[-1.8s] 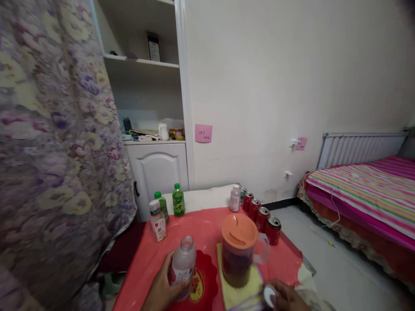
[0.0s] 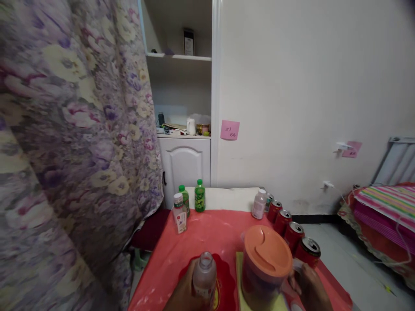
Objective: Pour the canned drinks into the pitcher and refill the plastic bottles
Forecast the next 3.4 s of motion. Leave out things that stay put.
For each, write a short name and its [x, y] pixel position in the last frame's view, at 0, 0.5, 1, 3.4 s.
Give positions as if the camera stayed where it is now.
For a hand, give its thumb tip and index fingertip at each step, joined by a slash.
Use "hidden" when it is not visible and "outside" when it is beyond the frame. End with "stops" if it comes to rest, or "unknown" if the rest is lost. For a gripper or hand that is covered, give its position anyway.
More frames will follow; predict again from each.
translucent plastic bottle with label: [204, 282] [202, 284] [202, 287] [203, 293]
clear pitcher with orange lid: [265, 268] [258, 269] [250, 271] [245, 274]
left hand: [205, 301]/[209, 265] [213, 294]/[209, 278] [204, 304]/[205, 273] outside/[204, 283]

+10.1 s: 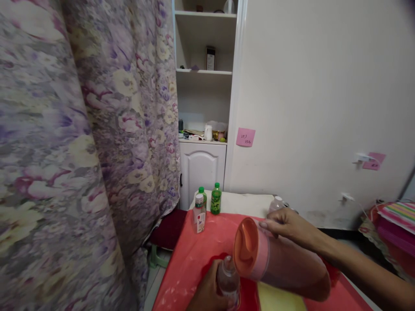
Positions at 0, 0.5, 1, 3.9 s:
clear pitcher with orange lid: [281, 261] [281, 260] [277, 265] [285, 269]
left hand: [230, 307]/[230, 270] [230, 308]/[231, 267] [233, 308]/[232, 270] [233, 295]/[230, 263]
right hand: [260, 223]/[278, 236] [261, 224]/[279, 236] [267, 225]/[283, 243] [319, 260]/[315, 271]

